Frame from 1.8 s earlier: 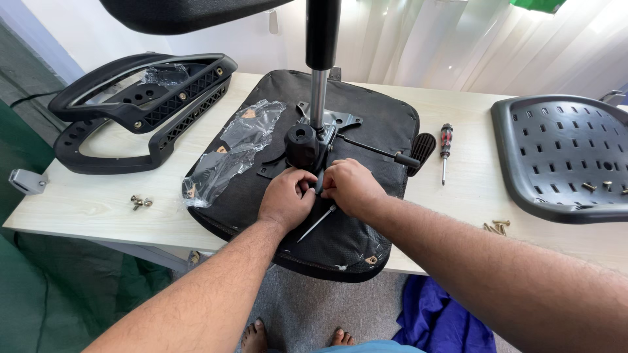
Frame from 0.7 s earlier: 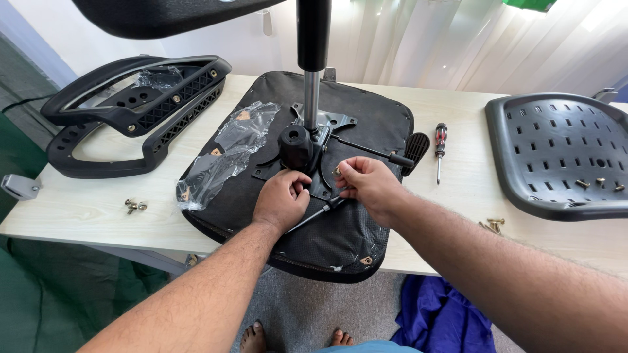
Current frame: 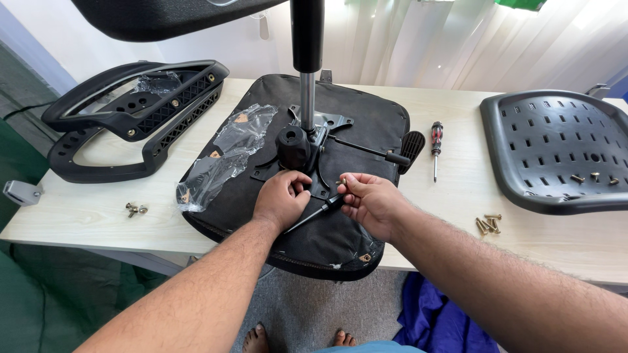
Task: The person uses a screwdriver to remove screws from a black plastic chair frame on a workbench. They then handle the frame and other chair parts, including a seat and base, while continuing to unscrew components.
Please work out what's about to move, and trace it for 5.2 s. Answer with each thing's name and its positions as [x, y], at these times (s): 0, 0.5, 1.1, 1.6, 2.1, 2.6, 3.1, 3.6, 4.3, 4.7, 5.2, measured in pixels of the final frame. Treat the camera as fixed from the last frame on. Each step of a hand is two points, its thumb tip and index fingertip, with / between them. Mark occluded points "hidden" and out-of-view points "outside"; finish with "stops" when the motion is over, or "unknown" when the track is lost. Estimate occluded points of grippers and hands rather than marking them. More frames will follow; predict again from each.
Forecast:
chair base with gas lift and tilt mechanism: [307, 96] [307, 96] [307, 96] [307, 96] [307, 96] [307, 96] [307, 96] [307, 96] [302, 88] [307, 80] [306, 83]
single short screw: [342, 180] [338, 190] [270, 206] [217, 205] [172, 205] [132, 204] stops
left hand: [306, 195]/[308, 186] [331, 196]/[335, 196] [265, 209]/[267, 211] [133, 203]/[131, 201] [131, 201]/[127, 188] [225, 226]/[219, 187] [230, 227]/[224, 188] [274, 188]/[251, 154] [304, 148]/[271, 128] [294, 135]/[269, 108] [293, 139]/[273, 115]
right hand: [348, 174]/[341, 179] [344, 180]/[336, 187] [297, 202]/[291, 205] [260, 214]/[257, 217] [279, 213]/[277, 217] [289, 231]/[326, 193] [288, 226]/[325, 191] [335, 177]/[345, 162] [355, 149]/[354, 146] [350, 143]/[349, 145] [348, 146]/[350, 152]

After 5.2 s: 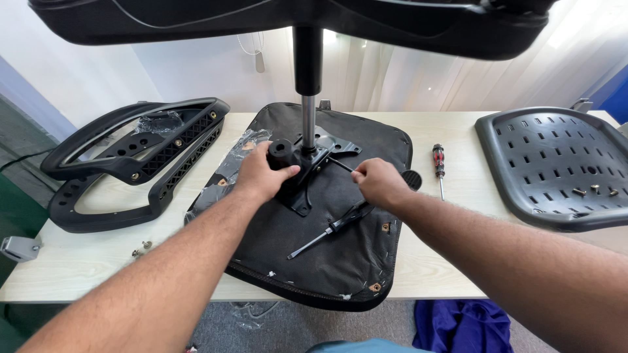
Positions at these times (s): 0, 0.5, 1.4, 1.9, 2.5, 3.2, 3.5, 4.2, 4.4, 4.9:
chair base with gas lift and tilt mechanism: [308, 118] [338, 122] stops
black-handled screwdriver: [332, 228] [332, 228] [332, 228] [319, 240] [320, 243] [318, 232] stops
left hand: [298, 171]/[276, 148] [329, 172]/[308, 150] [298, 229]/[282, 210] [289, 260]/[284, 260] [279, 251]/[269, 233] [199, 231]/[192, 222] [154, 263]/[116, 243] [155, 251]/[151, 240] [161, 251]/[156, 239] [160, 246]/[161, 240]
right hand: [352, 175]/[354, 180] [383, 178]/[385, 183] [387, 193]/[392, 178] [340, 245]/[331, 221] [337, 247]/[340, 232] [333, 240]/[339, 226] stops

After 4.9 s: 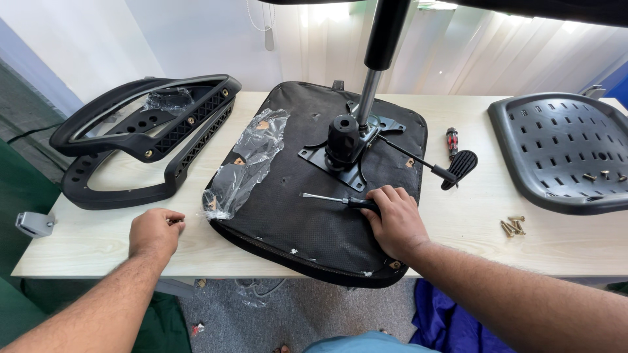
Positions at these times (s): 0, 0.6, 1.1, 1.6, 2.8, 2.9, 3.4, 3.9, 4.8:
black padded chair seat: [319, 181] [319, 181] [319, 181] [319, 181] [340, 183] [344, 184] [356, 185] [363, 186] [366, 188]
chair base with gas lift and tilt mechanism: [368, 94] [368, 94] [368, 94] [368, 94] [380, 91] [383, 91] [394, 91] [392, 91] [407, 93]
black-handled screwdriver: [348, 201] [349, 201] [352, 201] [353, 202] [376, 198] [381, 198] [392, 202] [402, 198] [409, 204]
bunch of short screws: [174, 222] [180, 197] [299, 203] [347, 212] stops
left hand: [183, 226]/[184, 220] [201, 196]/[197, 189] [303, 204]/[305, 197] [288, 196]/[272, 170] [269, 206]/[233, 184] [273, 207]/[235, 186] [284, 210]/[245, 190] [295, 220]/[252, 200] [347, 206]/[326, 178]
right hand: [363, 211]/[369, 198] [363, 211]/[369, 199] [364, 209]/[373, 198] [366, 210]/[373, 198] [390, 204]/[397, 194] [395, 203]/[401, 192] [408, 205]/[415, 192] [419, 201]/[425, 187] [469, 174]/[469, 171]

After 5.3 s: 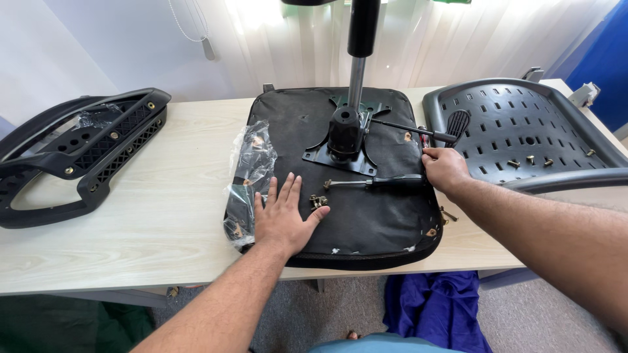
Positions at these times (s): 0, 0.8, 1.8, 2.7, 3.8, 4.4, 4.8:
black-handled screwdriver: [376, 182] [376, 182] [376, 182] [376, 182] [366, 172] [313, 179] [265, 173]
red-handled screwdriver: [426, 143] [420, 145] [446, 173] [315, 181] [292, 178] [284, 167] [256, 179]
left hand: [327, 210]/[298, 179] [308, 204]/[285, 175] [308, 193]/[288, 173] [293, 189]/[291, 179] [278, 195]/[267, 186] [281, 187]/[267, 191] [266, 196]/[248, 198]
right hand: [423, 155]/[424, 149] [428, 180]/[422, 173] [478, 162]/[468, 159] [363, 179]/[363, 180] [377, 184]/[381, 172] [316, 189]/[324, 188] [265, 184]/[281, 183]

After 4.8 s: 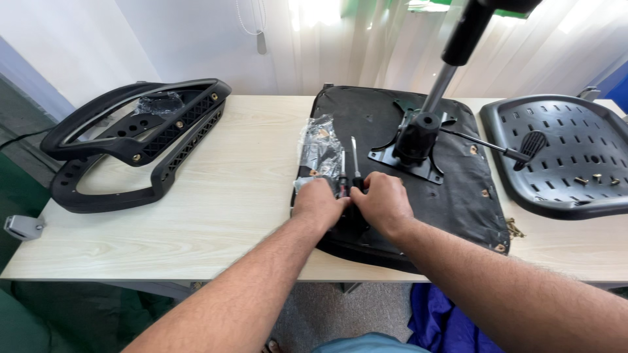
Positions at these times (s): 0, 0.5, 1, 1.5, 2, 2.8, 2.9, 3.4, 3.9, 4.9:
black-handled screwdriver: [357, 178] [326, 174] stops
red-handled screwdriver: [342, 183] [314, 173] stops
black armrest with silver trim: [138, 121] [138, 121] [138, 121] [138, 121] [138, 121] [138, 120] [135, 118] [137, 105] [149, 125] [142, 139]
black armrest with plastic wrap: [128, 169] [128, 169] [128, 169] [128, 169] [128, 169] [128, 169] [128, 169] [155, 141] [210, 121] [196, 121]
left hand: [352, 202]/[328, 201] [245, 198]/[236, 192] [216, 256]/[221, 204] [227, 253]/[232, 202] [215, 214]/[211, 194] [107, 144]/[117, 144] [105, 141]/[116, 140] [88, 128]/[105, 127] [77, 142]/[92, 140] [48, 168]/[62, 160]
right hand: [353, 190]/[365, 189] [301, 173]/[311, 158] [270, 206]/[280, 184] [285, 207]/[290, 183] [270, 197]/[278, 174] [139, 184]/[123, 154] [146, 187]/[132, 166] [178, 173]/[181, 169] [230, 160]/[231, 150] [216, 160]/[245, 154]

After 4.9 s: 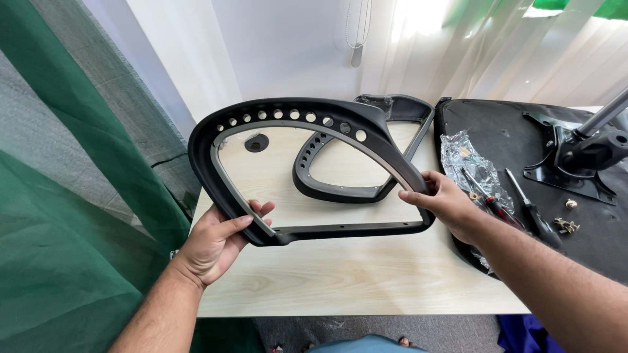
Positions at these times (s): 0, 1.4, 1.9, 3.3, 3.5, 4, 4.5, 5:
black armrest with silver trim: [309, 174] [328, 190] [325, 185] [278, 212] [275, 209] [272, 216] [289, 190] [323, 155]
black armrest with plastic wrap: [361, 150] [361, 150] [361, 150] [363, 150] [366, 142] [397, 97] [379, 141] [373, 197]
left hand: [249, 216]/[256, 205] [256, 204]/[257, 205] [253, 199]/[251, 197] [178, 211]/[194, 215] [172, 213]/[188, 216] [178, 216]/[191, 221] [219, 187]/[227, 195] [270, 151]/[278, 162]
right hand: [400, 195]/[409, 184] [406, 217]/[409, 213] [412, 204]/[408, 212] [389, 172]/[389, 173] [393, 155]/[398, 152] [432, 116]/[437, 115] [428, 167]/[429, 163] [432, 220]/[430, 209]

